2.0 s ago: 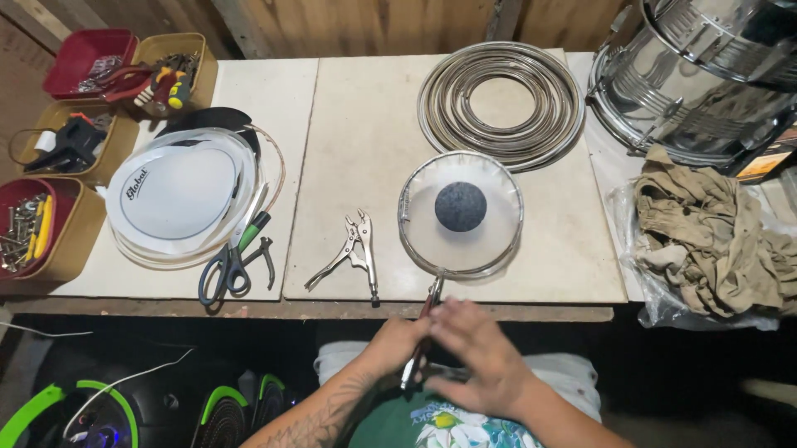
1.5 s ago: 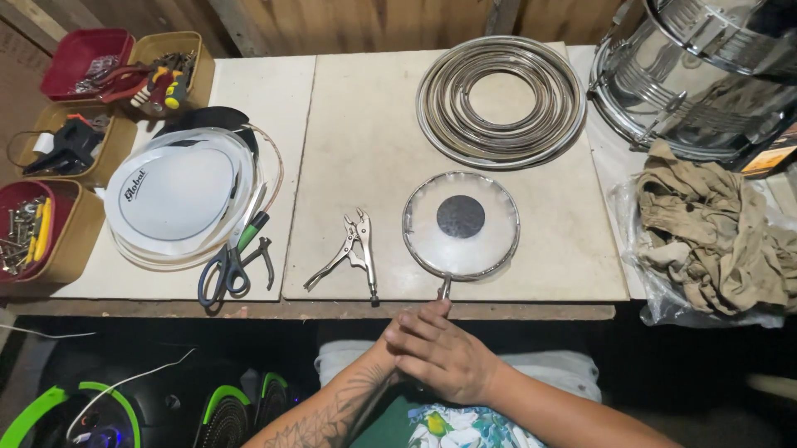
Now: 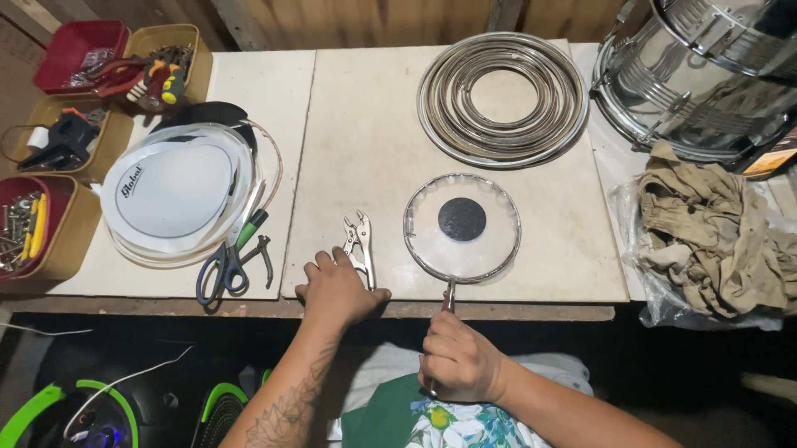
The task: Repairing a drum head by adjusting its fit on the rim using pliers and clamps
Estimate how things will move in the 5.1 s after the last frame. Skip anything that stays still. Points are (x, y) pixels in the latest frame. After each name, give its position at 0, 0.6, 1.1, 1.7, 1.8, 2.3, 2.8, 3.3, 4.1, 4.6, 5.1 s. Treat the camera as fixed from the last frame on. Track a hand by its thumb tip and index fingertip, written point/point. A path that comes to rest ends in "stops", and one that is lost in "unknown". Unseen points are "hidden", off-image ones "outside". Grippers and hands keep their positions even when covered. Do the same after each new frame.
clear drum head with black center dot: (462, 225) (462, 224) (463, 223) (463, 223) (464, 222) (471, 228) (478, 229) (487, 231) (490, 207) (477, 212) (479, 212)
red-handled pliers: (448, 307) (447, 306) (426, 321) (324, 229) (323, 222) (317, 229) stops
silver locking pliers: (359, 253) (359, 253) (359, 253) (359, 253) (359, 253) (359, 253) (360, 256) (380, 292) (443, 335) stops
left hand: (390, 292)/(334, 250) (421, 302)/(420, 329) (429, 327)/(448, 326) (331, 265)/(312, 231) (328, 258)/(311, 227) (386, 303)/(350, 253) (376, 302)/(327, 252) (380, 332)/(393, 302) (439, 385)/(450, 324) (428, 383)/(446, 328) (430, 389)/(449, 344)
right hand: (417, 362)/(432, 366) (408, 374)/(424, 368) (424, 407)/(415, 362) (506, 251)/(530, 243) (502, 242)/(524, 239) (520, 237)/(524, 238) (519, 250)/(516, 241) (522, 244)/(518, 233) (541, 224)/(538, 217) (526, 228)/(522, 221) (528, 229)/(524, 217)

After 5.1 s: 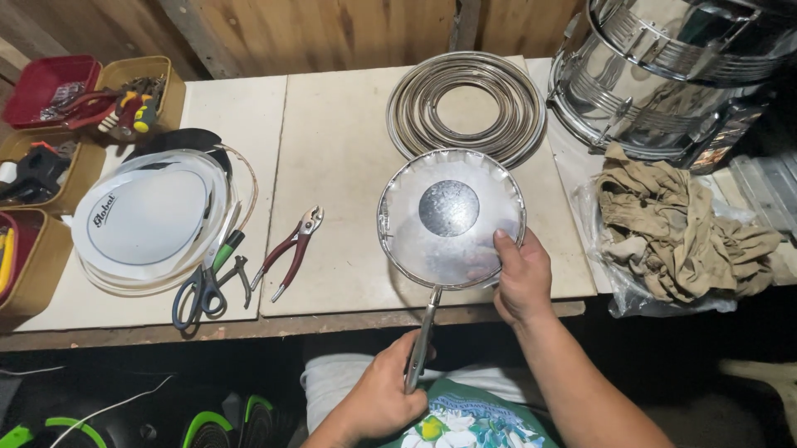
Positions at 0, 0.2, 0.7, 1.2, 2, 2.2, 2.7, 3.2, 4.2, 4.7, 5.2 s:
clear drum head with black center dot: (451, 217) (453, 216) (452, 218) (452, 218) (459, 218) (457, 219) (432, 221) (427, 227) (448, 258) (442, 260) (452, 222)
red-handled pliers: (295, 245) (295, 245) (295, 245) (295, 245) (295, 245) (295, 245) (295, 245) (295, 245) (298, 244) (302, 244) (381, 330)
silver locking pliers: (423, 339) (423, 338) (423, 338) (421, 337) (424, 337) (424, 334) (411, 332) (413, 308) (448, 338) (440, 345) (450, 350)
left hand: (415, 393)/(432, 347) (415, 393)/(432, 353) (417, 392)/(435, 354) (419, 391)/(435, 360) (419, 391)/(430, 371) (425, 391)/(431, 374) (425, 354)/(424, 361) (425, 376)/(426, 385) (316, 275)/(285, 246) (303, 266)/(288, 257) (379, 358)/(392, 333)
right hand: (499, 231)/(495, 220) (499, 232)/(496, 221) (496, 233)/(494, 226) (494, 236)/(494, 232) (498, 239)/(500, 235) (493, 240)/(495, 235) (445, 305)/(494, 250) (400, 372)/(383, 346) (419, 405)/(439, 402) (412, 411)/(438, 415) (429, 434)/(425, 431)

